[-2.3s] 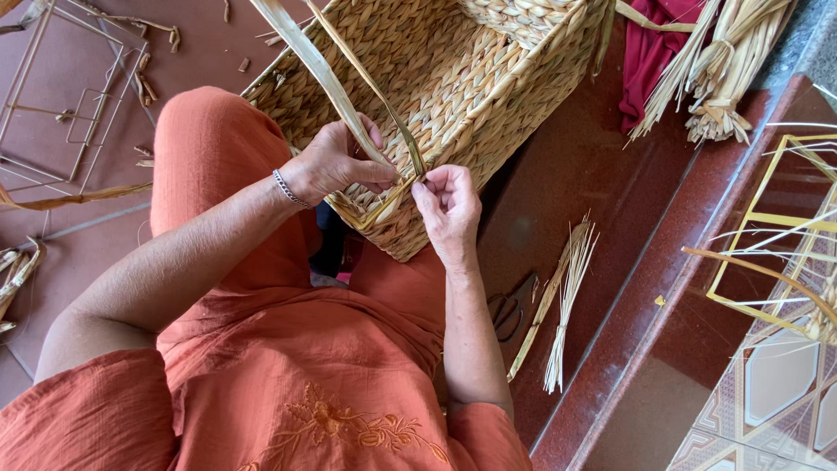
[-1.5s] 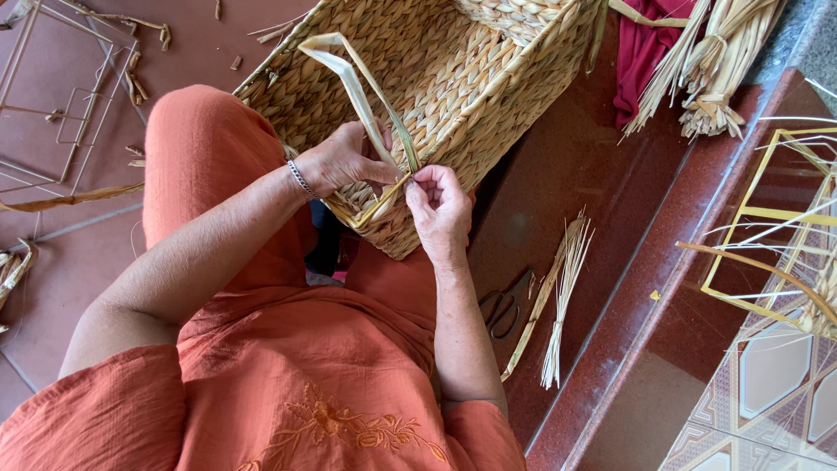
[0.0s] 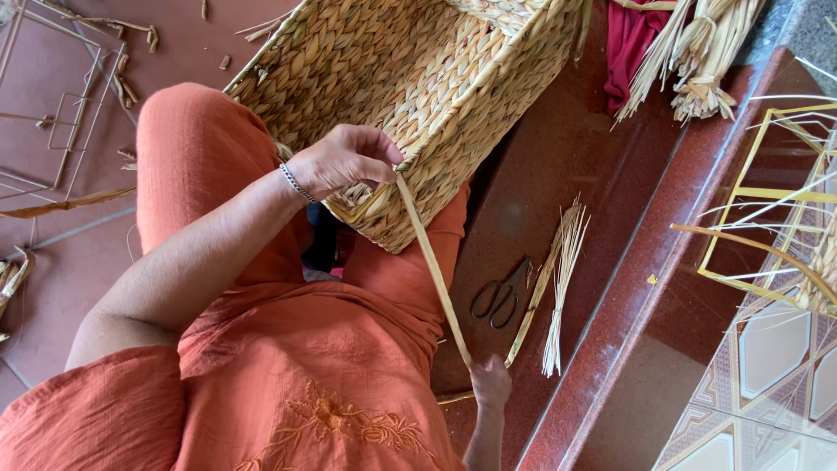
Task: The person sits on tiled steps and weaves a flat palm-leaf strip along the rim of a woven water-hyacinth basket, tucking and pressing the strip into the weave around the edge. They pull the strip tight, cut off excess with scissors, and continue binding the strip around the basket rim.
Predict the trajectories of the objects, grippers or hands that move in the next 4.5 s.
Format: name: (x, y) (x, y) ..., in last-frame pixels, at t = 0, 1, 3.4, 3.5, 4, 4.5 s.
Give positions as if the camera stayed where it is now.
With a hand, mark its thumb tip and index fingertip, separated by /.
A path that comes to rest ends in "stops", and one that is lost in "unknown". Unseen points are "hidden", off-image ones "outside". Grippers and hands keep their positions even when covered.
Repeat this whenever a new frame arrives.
flat palm-leaf binding strip: (433, 266) (395, 238) (256, 81) (294, 70) (308, 63) (301, 48)
left hand: (395, 177)/(398, 162) (392, 180)/(383, 179) unknown
right hand: (476, 362)/(484, 361) (390, 253)/(396, 270) (389, 186)/(400, 185) (390, 187)/(400, 187) stops

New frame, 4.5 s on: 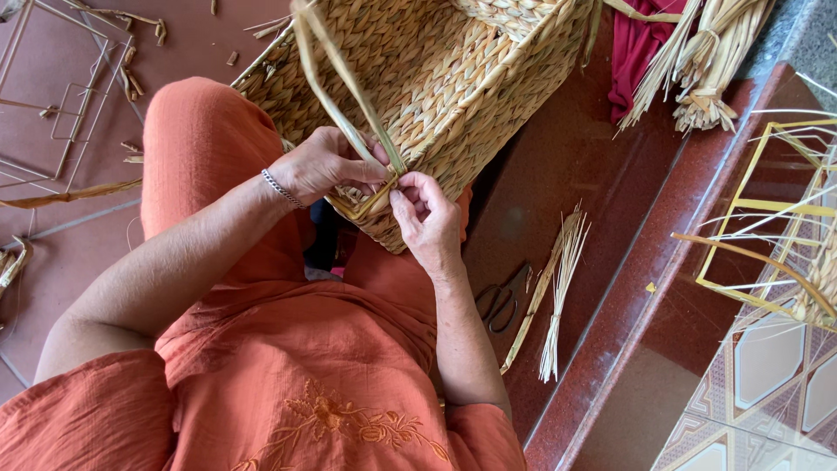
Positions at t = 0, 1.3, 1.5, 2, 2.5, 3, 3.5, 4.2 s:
flat palm-leaf binding strip: (311, 46) (439, 270) (431, 271) (403, 213) (404, 234) (392, 256) (384, 268) (279, 99)
left hand: (390, 178)/(390, 162) (392, 165)/(396, 152) (394, 181)/(399, 159) (382, 162)/(392, 152) (387, 198)/(389, 162) (384, 202)/(380, 195) (385, 213)/(393, 182) (282, 71)/(299, 73)
right hand: (394, 193)/(400, 182) (487, 365)/(490, 366) (468, 359)/(476, 353) (411, 227)/(417, 215) (406, 254)/(415, 270) (390, 279)/(396, 302) (398, 303)/(390, 316) (387, 180)/(392, 169)

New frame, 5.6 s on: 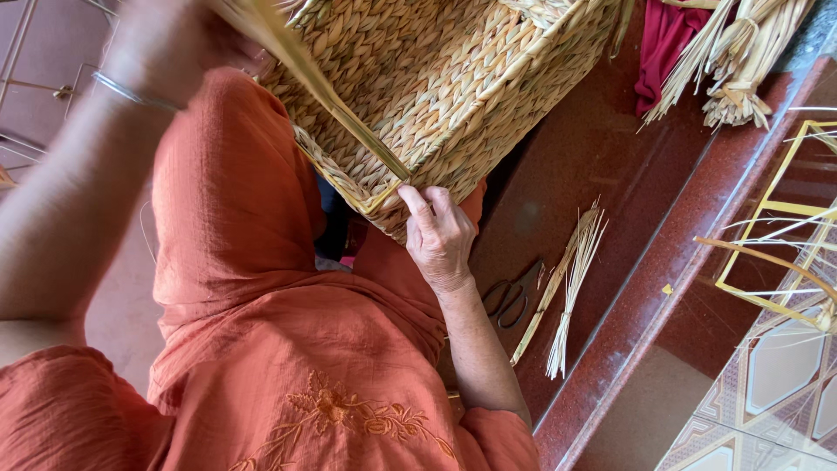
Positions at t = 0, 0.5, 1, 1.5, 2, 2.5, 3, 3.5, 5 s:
flat palm-leaf binding strip: (301, 65) (324, 49) (359, 43) (335, 65) (416, 196) (434, 263) (437, 262) (400, 240) (248, 77)
left hand: outside (387, 163)/(376, 145) (400, 178)/(396, 151) (396, 164)/(404, 149) (399, 175)/(405, 159) (393, 175)/(400, 171) (404, 193)/(397, 175) (396, 195)/(382, 194) outside
right hand: (422, 203)/(402, 184) (413, 208)/(407, 186) (402, 193)/(412, 181) (419, 197)/(421, 200) (490, 310)/(487, 315) (468, 350)/(468, 352) (467, 291)/(474, 276) (392, 245)/(402, 263) (394, 178)/(399, 180)

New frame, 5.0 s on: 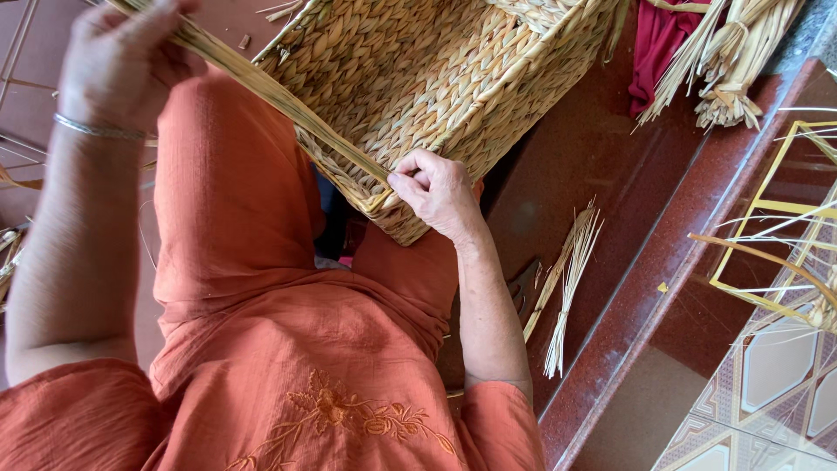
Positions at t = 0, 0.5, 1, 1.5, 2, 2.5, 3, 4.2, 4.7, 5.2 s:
flat palm-leaf binding strip: (249, 76) (265, 89) (258, 90) (322, 114) (341, 114) (375, 129) (328, 119) (423, 278) (395, 230) (385, 239)
right hand: (393, 177)/(397, 179) (392, 208)/(406, 203) (390, 202)/(406, 206) (388, 203)/(404, 207) (388, 205)/(398, 201) (392, 203)/(400, 196) (393, 206)/(400, 201) (466, 376)/(468, 363) (394, 243)/(405, 255) (380, 255)/(389, 272)

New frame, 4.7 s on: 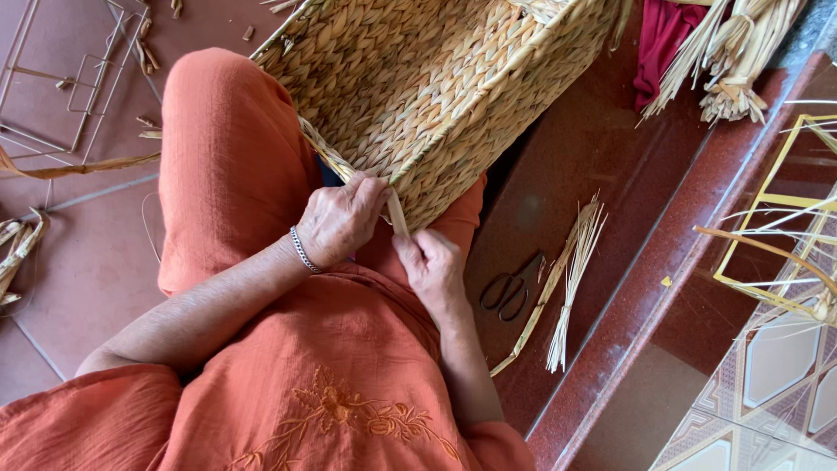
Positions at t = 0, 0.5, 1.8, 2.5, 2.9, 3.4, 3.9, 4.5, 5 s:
woven water-hyacinth basket: (425, 81) (428, 76) outside (437, 26) (437, 26) (431, 35) (429, 39) stops
flat palm-leaf binding strip: (399, 222) (388, 231) (471, 228) (475, 184) (372, 169) (315, 54) (294, 34) (374, 47) (396, 59)
left hand: (388, 194)/(381, 186) (389, 195)/(380, 193) (462, 147)/(459, 133) (454, 159)/(451, 141) (427, 115)/(434, 127) outside outside (404, 92)/(406, 68) (440, 136)/(442, 111)
right hand: (398, 235)/(408, 247) (383, 248)/(392, 265) (500, 92)/(516, 71) (476, 204)/(474, 219) (463, 168)/(462, 159) (457, 144)/(473, 123) (453, 142)/(472, 130) (452, 138)/(468, 136) (453, 137)/(468, 138)

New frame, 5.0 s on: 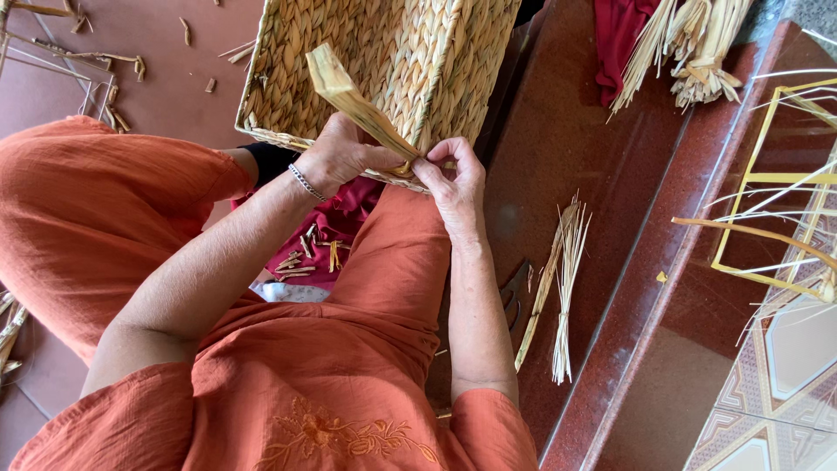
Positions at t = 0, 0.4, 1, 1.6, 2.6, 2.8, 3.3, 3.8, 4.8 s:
woven water-hyacinth basket: (379, 72) (379, 69) (377, 67) (377, 67) (377, 70) (375, 71) (377, 67) (377, 69) (332, 113)
flat palm-leaf binding strip: (347, 94) (357, 87) (321, 108) (430, 176) (428, 174) (428, 183) (426, 196) (338, 183) (359, 77)
left hand: (402, 161)/(401, 137) (408, 160)/(408, 138) (408, 160)/(410, 145) (398, 159)/(404, 148) (405, 174)/(400, 156) (406, 176)/(397, 162) (407, 181)/(402, 148) (361, 146)/(355, 134) (356, 58)/(375, 68)
right hand: (416, 160)/(432, 159) (418, 161)/(431, 160) (414, 171)/(425, 164) (516, 244)/(520, 245) (443, 183)/(450, 179) (429, 193)/(443, 206) (419, 213)/(432, 226) (417, 198)/(453, 165) (493, 174)/(505, 141)

